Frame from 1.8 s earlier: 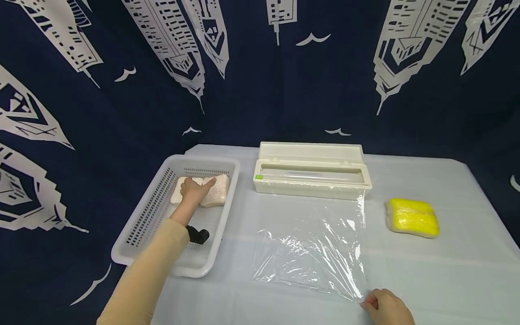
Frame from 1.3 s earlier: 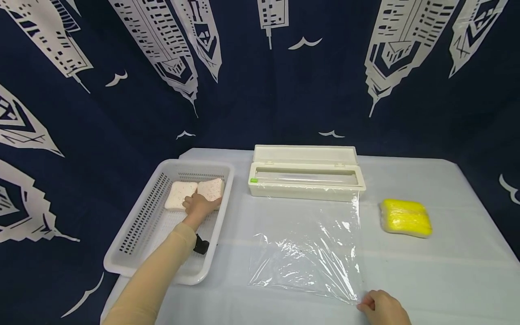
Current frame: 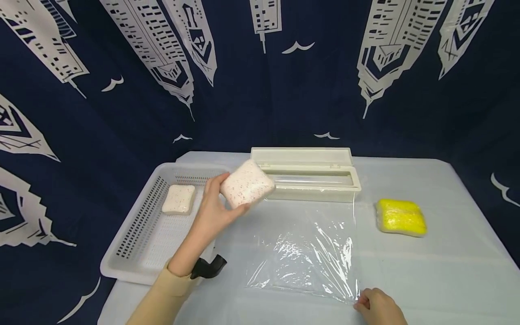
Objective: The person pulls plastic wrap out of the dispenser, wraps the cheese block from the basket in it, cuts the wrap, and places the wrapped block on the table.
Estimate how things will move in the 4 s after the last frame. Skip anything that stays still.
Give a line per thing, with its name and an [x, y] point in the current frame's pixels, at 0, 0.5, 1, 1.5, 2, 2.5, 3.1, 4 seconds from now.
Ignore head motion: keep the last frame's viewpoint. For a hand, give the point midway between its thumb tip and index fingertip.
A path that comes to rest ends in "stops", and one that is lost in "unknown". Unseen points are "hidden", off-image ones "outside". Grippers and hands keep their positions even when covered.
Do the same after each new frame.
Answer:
white speckled toast-like cheese block: [247, 186] [297, 232] [302, 239] [302, 245] stops
left hand: [243, 191] [295, 231] [302, 236] [302, 243] [300, 244] [279, 262] [261, 287] [259, 263]

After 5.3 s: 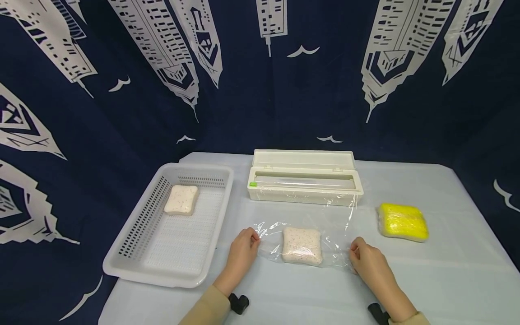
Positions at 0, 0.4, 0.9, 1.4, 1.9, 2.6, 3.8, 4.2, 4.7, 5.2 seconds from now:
white speckled toast-like cheese block: [302, 246] [302, 246] [302, 246] [302, 246] [302, 245] [304, 226] [303, 212] stops
clear plastic wrap sheet: [304, 237] [304, 237] [304, 237] [303, 237] [303, 235] [305, 221] [303, 210] stops
left hand: [264, 241] [264, 245] [260, 243] [291, 255] [293, 253] [295, 227] [293, 199] [268, 184] [264, 176] [260, 182]
right hand: [357, 252] [357, 254] [359, 253] [328, 265] [325, 261] [326, 230] [323, 205] [324, 197] [278, 181] [257, 186]

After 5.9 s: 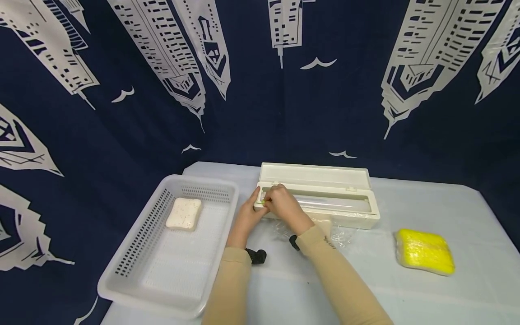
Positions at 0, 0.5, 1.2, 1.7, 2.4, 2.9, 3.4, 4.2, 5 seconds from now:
white speckled toast-like cheese block: [315, 228] [315, 228] [315, 228] [315, 228] [315, 228] [315, 228] [315, 228] [312, 232] [316, 261]
clear plastic wrap sheet: [316, 228] [316, 228] [316, 228] [316, 228] [315, 232] [315, 233] [315, 234] [313, 234] [319, 267]
green slide cutter: [263, 203] [279, 205] [372, 213] hidden hidden [377, 213] stops
left hand: [270, 197] [270, 197] [270, 196] [274, 199] [279, 216] [281, 226] [282, 239] [316, 247] [307, 259]
right hand: [270, 203] [287, 204] [377, 213] [375, 211] [361, 221] [359, 232] [354, 215] [314, 219] [334, 250]

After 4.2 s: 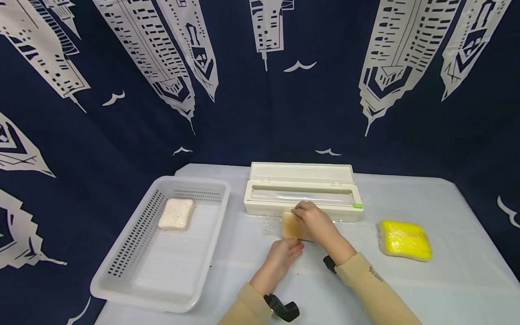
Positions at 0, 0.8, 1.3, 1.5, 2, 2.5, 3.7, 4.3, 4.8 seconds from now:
white speckled toast-like cheese block: [299, 226] [303, 251] [302, 265] stops
clear plastic wrap sheet: [299, 226] [303, 254] [302, 268] stops
left hand: [304, 240] [294, 250] [294, 259] [293, 258] [293, 240] [301, 237] [301, 248] [300, 261] [301, 263]
right hand: [301, 214] [319, 241] [321, 260] [321, 260] [316, 243] [312, 243] [311, 246] [311, 263] [312, 264]

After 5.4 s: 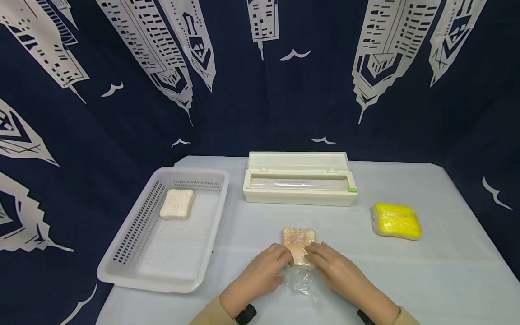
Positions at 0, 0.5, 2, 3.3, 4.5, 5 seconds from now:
white speckled toast-like cheese block: [300, 247] [299, 247] [299, 247] [300, 248] [304, 238] [296, 245]
clear plastic wrap sheet: [300, 255] [300, 251] [299, 247] [300, 248] [304, 238] [296, 245]
left hand: [293, 273] [310, 285] [297, 245] [293, 241] [291, 223] [293, 241]
right hand: [319, 261] [319, 273] [314, 252] [318, 245] [319, 244] [315, 252]

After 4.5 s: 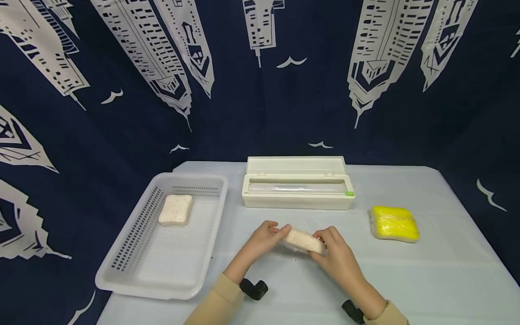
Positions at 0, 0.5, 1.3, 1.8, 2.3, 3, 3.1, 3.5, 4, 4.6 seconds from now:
white speckled toast-like cheese block: [303, 241] [295, 248] [297, 255] [297, 257] [369, 243] [405, 254] stops
clear plastic wrap sheet: [303, 241] [295, 248] [297, 255] [297, 257] [369, 243] [405, 254] stops
left hand: [290, 227] [292, 245] [287, 250] [276, 240] [275, 238] [276, 237] [276, 238] [277, 238] [272, 210] [262, 186]
right hand: [318, 247] [314, 255] [311, 256] [311, 255] [384, 247] [422, 256] [423, 256] [426, 256] [371, 213] [346, 193]

